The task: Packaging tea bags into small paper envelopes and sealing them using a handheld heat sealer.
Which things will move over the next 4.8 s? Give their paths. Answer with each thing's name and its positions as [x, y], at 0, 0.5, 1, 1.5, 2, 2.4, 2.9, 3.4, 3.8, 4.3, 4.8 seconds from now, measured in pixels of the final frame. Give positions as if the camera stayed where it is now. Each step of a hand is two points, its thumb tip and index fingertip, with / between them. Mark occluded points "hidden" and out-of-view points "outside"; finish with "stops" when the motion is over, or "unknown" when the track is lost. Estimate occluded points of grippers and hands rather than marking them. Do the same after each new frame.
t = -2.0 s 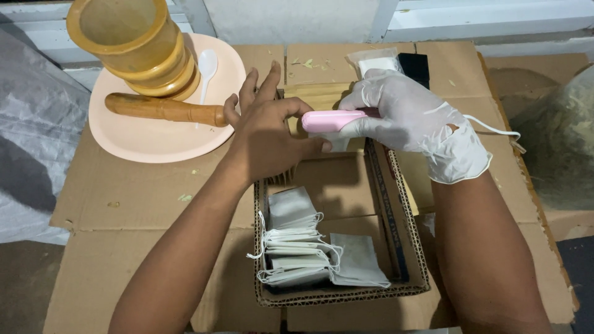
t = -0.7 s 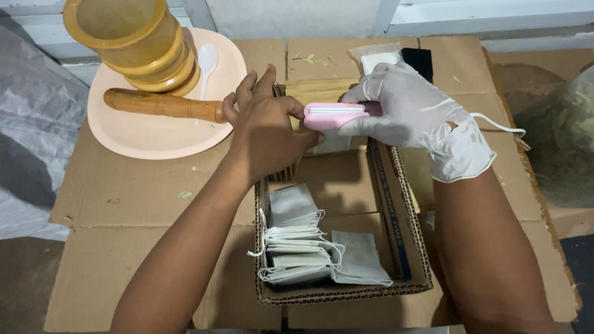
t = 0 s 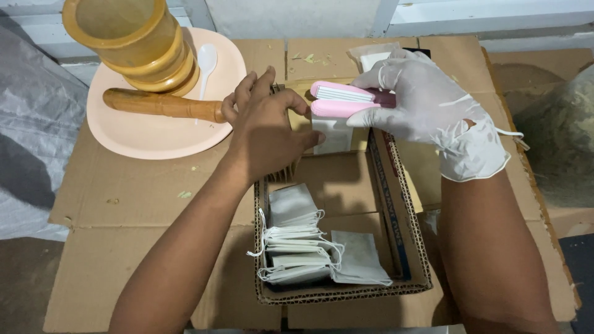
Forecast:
pink handheld heat sealer: [353, 102] [379, 101] [467, 117] [493, 126] [491, 143] [493, 142] [490, 139] [490, 170] stops
small tan paper envelope: [420, 173] [420, 173] [420, 173] [420, 173] [420, 173] [420, 173] [427, 162] [470, 128] [407, 103] [345, 117] [333, 130]
left hand: [324, 138]/[309, 119] [334, 128]/[320, 89] [424, 177]/[451, 99] [465, 158]/[468, 121] [436, 151]/[451, 134] [405, 147]/[420, 129] [414, 118]/[426, 128] [462, 83]/[469, 71] [353, 99]/[356, 72] [335, 151]/[333, 65] [329, 140]/[328, 68]
right hand: [351, 125]/[347, 93] [371, 129]/[363, 91] [449, 142]/[455, 99] [476, 142]/[489, 139] [473, 138]/[502, 159] [470, 135]/[516, 158] [463, 129]/[513, 151] [501, 110]/[490, 97] [453, 113]/[472, 73] [387, 95]/[372, 75] [350, 105]/[342, 85]

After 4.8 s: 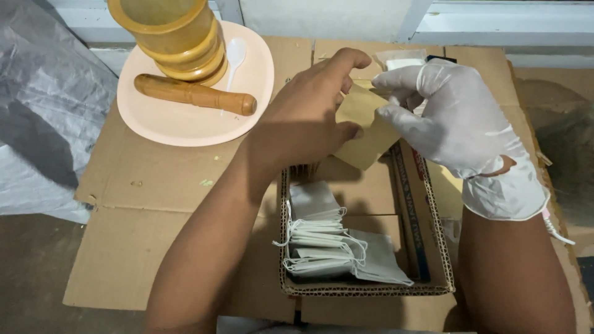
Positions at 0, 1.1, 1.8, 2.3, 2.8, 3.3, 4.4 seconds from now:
small tan paper envelope: [367, 128] [384, 77] [407, 128] [394, 117] [403, 111] [405, 104] [393, 119]
left hand: [363, 137]/[368, 66] [347, 126]/[346, 74] [411, 179]/[422, 69] [400, 147]/[399, 100] [399, 152]/[411, 67] [401, 145]/[395, 43] [367, 134]/[375, 67]
right hand: [385, 105]/[378, 85] [416, 59]/[432, 19] [403, 92]/[402, 47] [393, 112]/[404, 48] [417, 87]/[424, 38] [425, 78]/[445, 26] [406, 91]/[412, 56]

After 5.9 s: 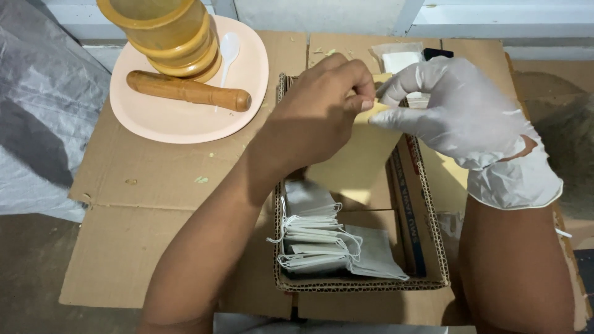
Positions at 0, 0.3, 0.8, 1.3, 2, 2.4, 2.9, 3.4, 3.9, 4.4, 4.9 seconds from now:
small tan paper envelope: [357, 148] [374, 104] [396, 92] [384, 103] [384, 115] [373, 122] [367, 106] [370, 103] [367, 119] [368, 121] [370, 125]
left hand: [365, 93]/[363, 110] [344, 152]/[361, 51] [356, 140]/[359, 93] [330, 130]/[346, 110] [364, 166]/[359, 49] [368, 160]/[360, 47] [383, 159]/[361, 53] [343, 170]/[359, 50] [361, 172]/[340, 45] [376, 150]/[355, 93] [378, 162]/[350, 52]
right hand: [370, 116]/[388, 120] [389, 88]/[402, 89] [424, 64]/[427, 74] [399, 89]/[398, 83] [379, 93]/[381, 96] [368, 113]/[375, 129] [358, 112]/[376, 133] [366, 92]/[365, 115] [355, 111]/[365, 134] [356, 120]/[366, 149] [359, 111]/[396, 129]

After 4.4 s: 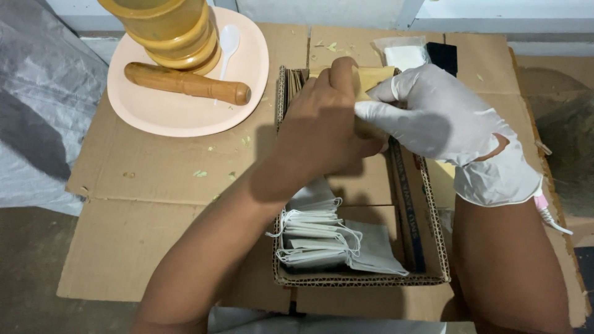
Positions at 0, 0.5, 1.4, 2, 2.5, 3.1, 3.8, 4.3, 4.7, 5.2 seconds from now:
small tan paper envelope: [369, 116] [371, 119] [372, 83] [379, 90] [375, 94] [379, 109] [378, 117] [380, 113] [380, 117] [385, 110]
left hand: [378, 145]/[357, 88] [380, 157]/[353, 44] [329, 122]/[346, 66] [338, 128]/[366, 69] [361, 133]/[363, 48] [354, 152]/[363, 33] [377, 162]/[363, 54] [378, 158]/[373, 63] [366, 160]/[381, 63] [361, 163]/[382, 53]
right hand: [358, 114]/[367, 144] [360, 106]/[398, 124] [395, 70]/[390, 78] [401, 69]/[399, 87] [392, 78]/[386, 94] [376, 94]/[397, 117] [370, 101]/[405, 140] [387, 84]/[380, 90] [396, 104]/[382, 100] [406, 92]/[393, 103]

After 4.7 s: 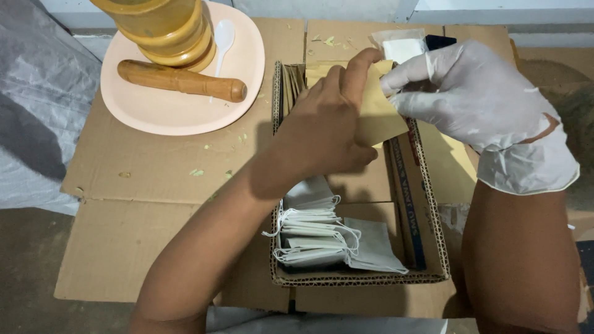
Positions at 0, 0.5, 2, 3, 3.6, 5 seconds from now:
small tan paper envelope: [379, 111] [383, 105] [381, 100] [373, 112] [370, 125] [366, 112]
left hand: [364, 156]/[379, 55] [359, 159]/[380, 46] [352, 160]/[361, 41] [368, 151]/[367, 89] [362, 161]/[358, 101] [365, 156]/[358, 72]
right hand: [395, 98]/[381, 94] [405, 86]/[392, 97] [422, 77]/[403, 80] [390, 112]/[383, 119] [380, 101]/[366, 111] [404, 79]/[409, 73]

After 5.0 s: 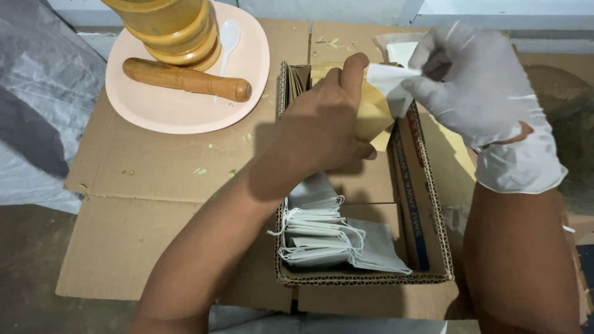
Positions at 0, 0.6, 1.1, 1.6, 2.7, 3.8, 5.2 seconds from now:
white filled tea bag: [394, 85] [433, 41] [410, 51] [399, 56] [395, 59] [386, 67] [369, 88]
left hand: [371, 157]/[366, 73] [379, 152]/[365, 55] [379, 150]/[361, 49] [380, 151]/[362, 49] [376, 154]/[355, 91] [383, 152]/[360, 42] [384, 157]/[354, 88]
right hand: [411, 82]/[417, 76] [454, 41]/[437, 64] [435, 36]/[418, 37] [404, 55]/[414, 32] [388, 76]/[409, 34] [401, 77]/[406, 23] [405, 86]/[382, 43]

